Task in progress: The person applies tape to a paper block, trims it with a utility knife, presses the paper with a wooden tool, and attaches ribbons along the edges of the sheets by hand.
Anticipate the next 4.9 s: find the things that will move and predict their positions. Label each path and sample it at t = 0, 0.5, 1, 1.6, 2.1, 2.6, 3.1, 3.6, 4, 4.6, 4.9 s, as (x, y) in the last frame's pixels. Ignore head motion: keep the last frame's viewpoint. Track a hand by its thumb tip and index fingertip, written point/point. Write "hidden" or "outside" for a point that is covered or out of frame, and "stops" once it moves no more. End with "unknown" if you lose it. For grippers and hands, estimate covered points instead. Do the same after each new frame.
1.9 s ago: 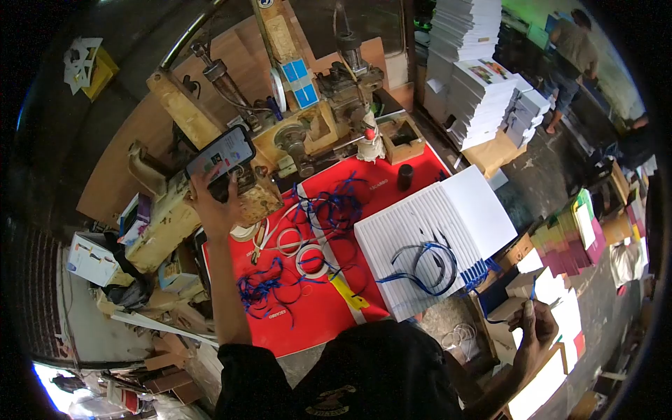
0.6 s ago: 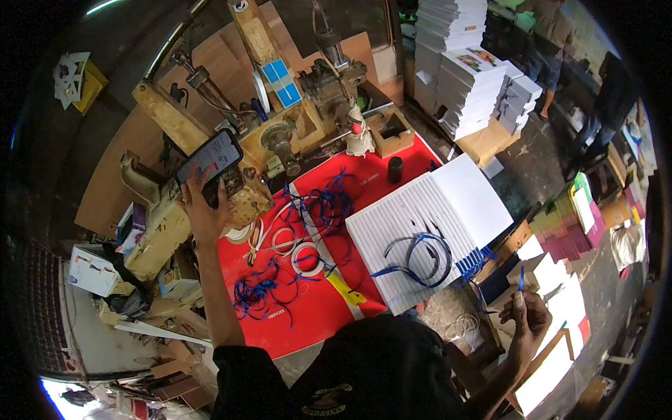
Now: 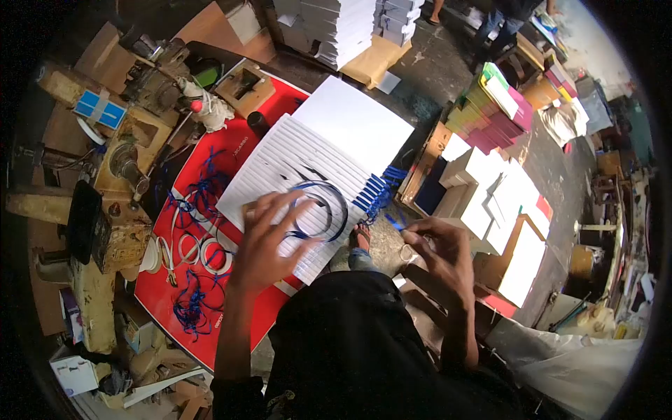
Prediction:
blue ribbon strip: (398, 226) (367, 214) (357, 210) (360, 206) (360, 206) (360, 206) (360, 206) hidden hidden hidden hidden
blue ribbon strip: hidden (299, 176) (299, 176) (299, 176) (283, 171) (463, 189) (373, 240) (360, 215) (356, 215) (360, 210) (356, 215)
blue ribbon strip: hidden (331, 133) (331, 133) (331, 133) (331, 133) (331, 133) (331, 133) (331, 133) (331, 133) (331, 133) (317, 146)
left hand: (312, 233)/(308, 207) (291, 200)/(288, 181) (335, 228)/(338, 200) (344, 234)/(353, 201) (298, 184)/(302, 174) (342, 289)/(345, 276) (350, 242)/(350, 233) (336, 208)/(337, 195) (336, 206)/(336, 194) (345, 211)/(337, 194) (307, 196)/(297, 183)
right hand: (407, 237)/(406, 233) (374, 220)/(373, 222) (368, 216)/(366, 219) (366, 215)/(367, 218) (356, 213)/(353, 216) (446, 202)/(426, 203) (377, 250)/(375, 246) (365, 223)/(363, 224) (365, 223)/(361, 223) (365, 222)/(364, 222) (375, 221)/(380, 216)

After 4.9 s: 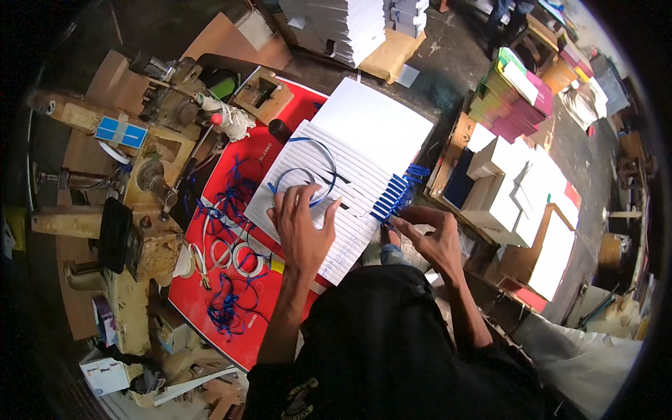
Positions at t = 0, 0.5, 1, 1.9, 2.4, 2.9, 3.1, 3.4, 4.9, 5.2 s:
blue ribbon strip: (330, 157) (418, 218) (386, 270) (380, 227) (380, 222) (378, 217) (377, 221) (377, 221) hidden hidden
blue ribbon strip: (292, 173) (292, 173) (292, 173) (292, 173) (292, 173) (292, 173) (293, 186) (385, 276) (374, 226) (375, 223)
left hand: (330, 200)/(319, 189) (362, 278)/(367, 267) (385, 271)/(391, 260) (355, 212)/(352, 205) (364, 215)/(356, 203) (364, 218)/(356, 203) (312, 207)/(303, 197) (382, 295)/(386, 279) (357, 216)/(351, 201) (364, 222)/(350, 201)
right hand: (398, 222)/(403, 216) (415, 223)/(393, 234) (396, 280)/(394, 270) (386, 231)/(387, 232) (385, 226)/(387, 229) (382, 225)/(387, 226) (395, 225)/(398, 225) (392, 288)/(392, 266) (379, 232)/(384, 234) (381, 231)/(383, 232)

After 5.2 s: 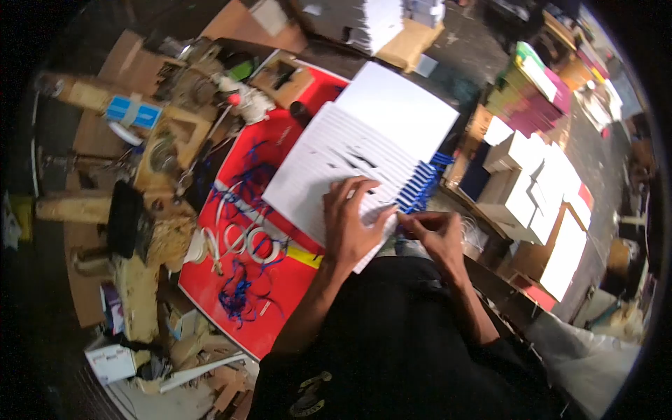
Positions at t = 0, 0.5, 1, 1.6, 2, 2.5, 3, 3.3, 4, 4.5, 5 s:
blue ribbon strip: hidden (286, 244) (332, 239) (434, 242) (405, 258) (395, 219) (395, 218) (399, 217) (393, 219) stops
blue ribbon strip: hidden hidden hidden hidden hidden hidden hidden hidden (281, 241) (304, 243) (423, 236)
left hand: (390, 208)/(377, 186) (290, 244)/(286, 245) (346, 283)/(343, 277) (414, 281)/(410, 250) (397, 255)/(399, 251) (367, 201)/(368, 189) (380, 208)/(371, 186) (386, 213)/(371, 186) (290, 235)/(285, 232) (297, 278)/(292, 273) (381, 304)/(380, 295)
right hand: (406, 219)/(407, 219) (438, 212)/(439, 209) (347, 266)/(339, 263) (430, 263)/(427, 252) (410, 267)/(406, 266) (405, 227)/(402, 226) (407, 225)/(401, 225) (407, 225)/(403, 226) (423, 226)/(423, 222) (345, 284)/(344, 270) (422, 258)/(409, 254)

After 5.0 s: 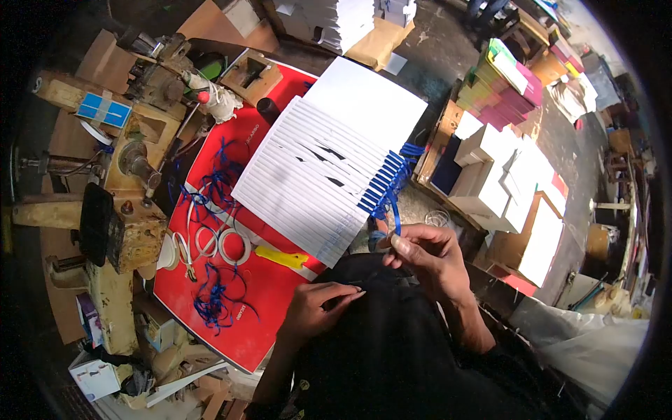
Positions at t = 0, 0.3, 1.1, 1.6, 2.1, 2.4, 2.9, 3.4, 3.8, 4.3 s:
blue ribbon strip: (397, 220) (372, 229) (366, 216) (366, 214) (362, 214) (362, 213) (362, 213) (362, 213) (362, 213) hidden
blue ribbon strip: hidden hidden hidden hidden hidden (229, 222) (317, 249) (384, 231) (475, 195) (363, 222)
left hand: (358, 297)/(356, 288) (350, 281)/(342, 261) (334, 201)/(332, 190) (350, 206)/(336, 188) (337, 203)/(320, 187) (248, 228)/(240, 225) (303, 282)/(302, 275) (378, 314)/(374, 281) (360, 319)/(360, 292) (331, 215)/(332, 200)
right hand: (397, 245)/(383, 242) (386, 234)/(383, 231) (375, 224)/(374, 223) (376, 221)/(372, 220) (377, 218)/(375, 217) (396, 215)/(398, 217) (330, 273)/(323, 269) (390, 241)/(388, 237) (456, 231)/(474, 202) (373, 229)/(375, 230)

